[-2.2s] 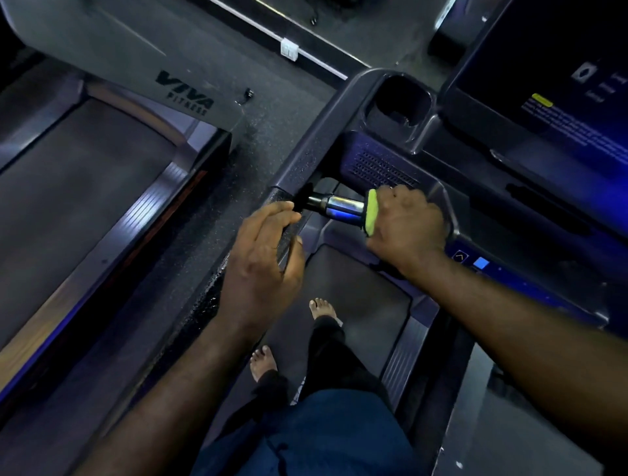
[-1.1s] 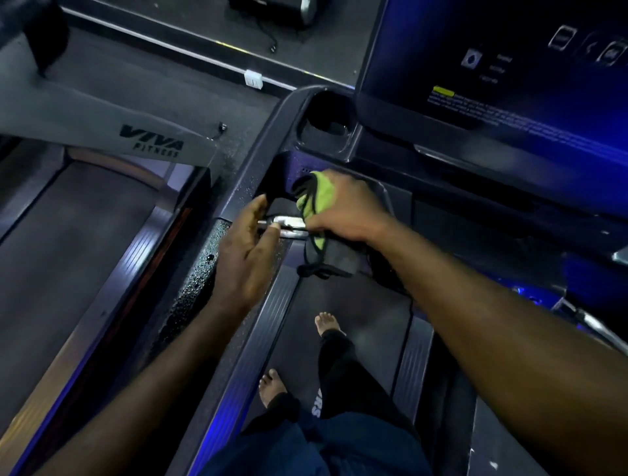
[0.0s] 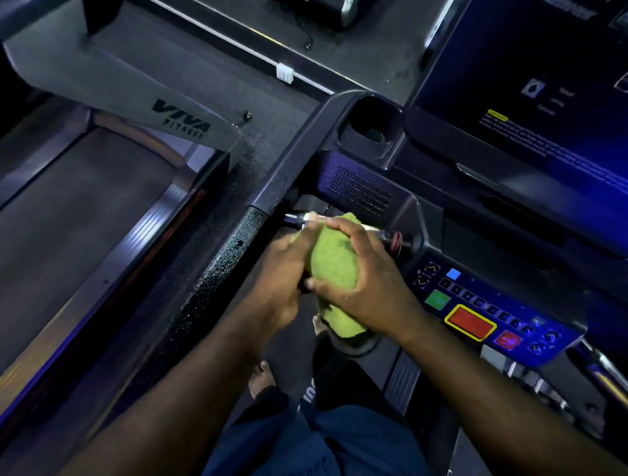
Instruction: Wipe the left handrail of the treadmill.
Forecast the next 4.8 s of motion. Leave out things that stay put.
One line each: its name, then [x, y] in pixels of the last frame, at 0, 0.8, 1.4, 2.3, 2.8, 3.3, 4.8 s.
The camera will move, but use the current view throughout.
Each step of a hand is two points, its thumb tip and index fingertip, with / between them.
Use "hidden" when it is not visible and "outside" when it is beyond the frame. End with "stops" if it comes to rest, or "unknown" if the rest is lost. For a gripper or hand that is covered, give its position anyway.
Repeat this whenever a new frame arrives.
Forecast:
green microfiber cloth: [336, 270] [322, 221] [321, 222] [299, 231] [291, 227] [293, 294] [194, 283]
left hand: [318, 218]/[336, 236] [279, 237]/[287, 248] [277, 234]/[279, 240] [260, 211]/[276, 197] [219, 229]/[228, 221] [176, 272]/[173, 257] outside/[36, 475]
right hand: [308, 289]/[324, 223] [303, 236]/[313, 192] [308, 224]/[310, 198] [313, 198]/[286, 201] [304, 202]/[291, 203] [276, 293]/[316, 255] [193, 284]/[186, 250]

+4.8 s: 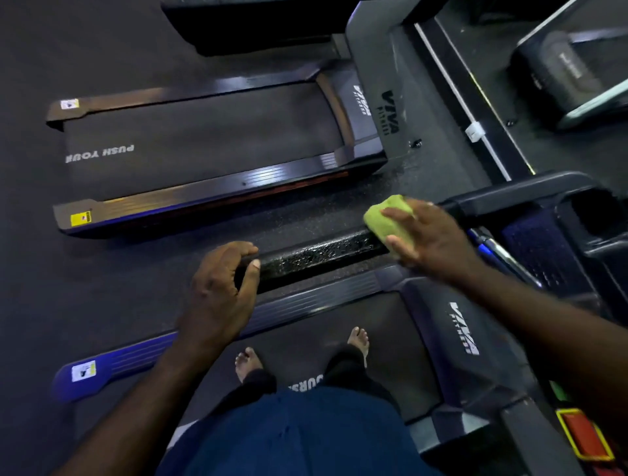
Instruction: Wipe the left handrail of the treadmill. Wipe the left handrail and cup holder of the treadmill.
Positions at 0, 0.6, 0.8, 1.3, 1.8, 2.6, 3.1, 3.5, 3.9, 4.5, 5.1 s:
green microfiber cloth: [390, 223] [343, 233] [375, 220] [313, 239] [277, 241] [265, 239] [296, 232] [347, 219] [287, 247] [269, 260] [165, 320]
left hand: [249, 265]/[249, 253] [213, 283]/[216, 270] [202, 283]/[204, 266] [167, 281]/[175, 264] [125, 258]/[139, 248] [135, 257]/[146, 246] [146, 253]/[159, 249] [207, 270]/[219, 262] [216, 275]/[219, 268] [195, 265]/[213, 259] [152, 282]/[204, 263]
right hand: [395, 222]/[400, 198] [345, 246]/[348, 221] [356, 233]/[369, 214] [307, 252]/[315, 227] [262, 249]/[282, 232] [252, 248]/[266, 229] [279, 243]/[295, 226] [339, 226]/[349, 206] [275, 271]/[284, 246] [246, 276]/[267, 259] [202, 313]/[217, 287]

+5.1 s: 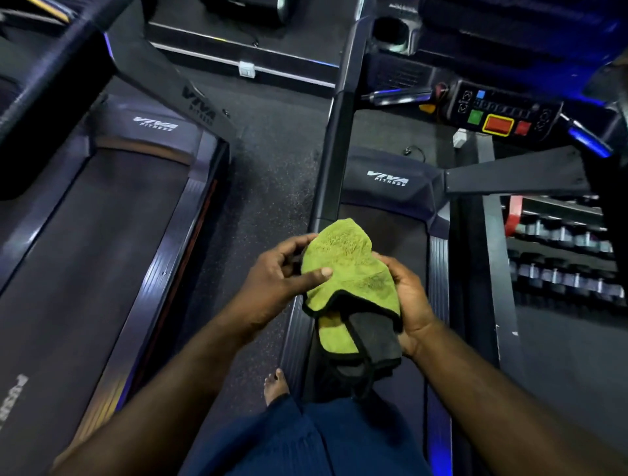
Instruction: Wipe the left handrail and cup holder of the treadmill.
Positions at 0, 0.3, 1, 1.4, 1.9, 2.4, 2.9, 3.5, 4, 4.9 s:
green microfiber cloth: [350, 290] [338, 290] [310, 228] [310, 208] [292, 222] [349, 140] [418, 34] [383, 105] [367, 109] [370, 231]
left hand: [327, 276]/[322, 244] [317, 255]/[304, 246] [313, 147]/[302, 148] [291, 225]/[282, 200] [259, 163]/[246, 130] [331, 99]/outside outside outside outside [353, 201]/[335, 144]
right hand: [363, 255]/[334, 255] [347, 265]/[346, 245] [318, 250]/[327, 203] [351, 178]/[340, 166] [345, 200]/[347, 167] [436, 4]/outside outside outside outside [412, 238]/[440, 181]

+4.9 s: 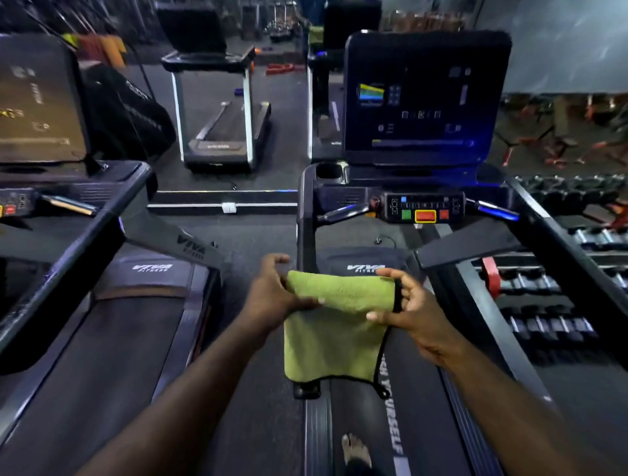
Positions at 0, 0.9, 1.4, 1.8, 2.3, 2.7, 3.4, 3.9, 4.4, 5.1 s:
green microfiber cloth: [337, 326] [349, 282] [336, 303] [349, 388] [322, 373] [323, 360] [320, 314] [322, 304] [318, 272] [320, 276]
left hand: [318, 305]/[296, 267] [332, 263]/[327, 263] [334, 271]/[344, 282] [297, 324]/[288, 325] [310, 330]/[289, 319] [309, 331]/[292, 320] [310, 330]/[292, 320] [315, 324]/[294, 314] [307, 290]/[297, 275] [309, 289]/[298, 274]
right hand: [367, 324]/[377, 276] [370, 278]/[365, 269] [325, 315]/[346, 275] [346, 363]/[353, 353] [324, 325]/[323, 320] [324, 336]/[329, 325] [325, 298]/[327, 290] [323, 283]/[326, 277] [321, 259]/[324, 252] [323, 255]/[320, 259]

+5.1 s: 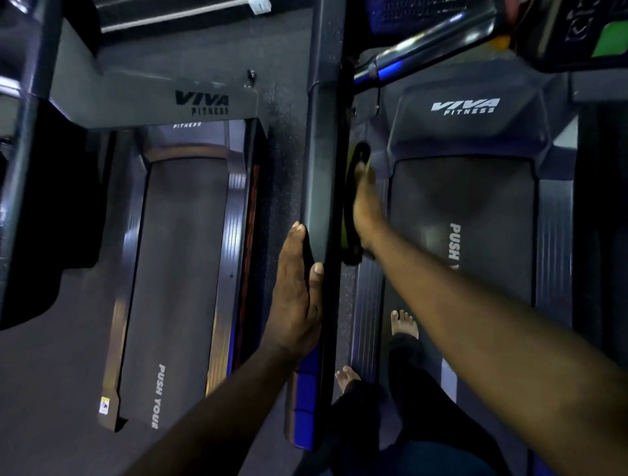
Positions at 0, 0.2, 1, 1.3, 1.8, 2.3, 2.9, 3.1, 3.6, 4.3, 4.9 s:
green microfiber cloth: [354, 201] [344, 195] [310, 84] [297, 168] [282, 243] [294, 168] [281, 155] [277, 239] [263, 360] [263, 364] [292, 314]
left hand: [316, 265]/[300, 228] [317, 263]/[299, 226] [319, 265]/[298, 227] [311, 269]/[295, 243] [292, 385]/[297, 355] [296, 317]/[311, 311] [283, 375]/[303, 347] [274, 414]/[302, 378] [258, 443]/[274, 457] [213, 436]/[249, 426] [217, 374]/[260, 364]
right hand: [361, 164]/[360, 160] [344, 174]/[359, 143] [292, 104]/[286, 82] [293, 179]/[285, 159] [275, 308]/[282, 285] [286, 237]/[292, 209] [282, 246]/[286, 213] [272, 330]/[280, 290] [255, 433]/[266, 387] [269, 373]/[246, 342] [302, 353]/[288, 315]

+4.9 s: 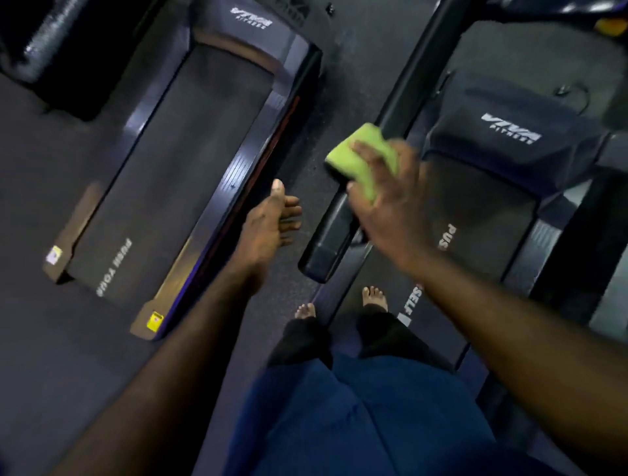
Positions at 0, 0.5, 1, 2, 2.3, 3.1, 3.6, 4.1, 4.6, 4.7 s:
green microfiber cloth: [362, 159] [324, 284] [318, 279] [393, 192] [430, 121] [454, 28] outside outside outside outside
left hand: [280, 176]/[303, 201] [390, 216]/[351, 173] [382, 199]/[347, 163] [432, 100]/[396, 73] [429, 101]/[397, 73] [427, 82]/[408, 68] [481, 51]/[443, 0] [496, 25]/outside [494, 30]/outside [494, 31]/outside
right hand: [350, 198]/[358, 158] [353, 268]/[354, 258] [352, 266]/[323, 251] [416, 151]/[396, 157] [446, 89]/[418, 103] [443, 55]/[453, 5] outside outside outside outside

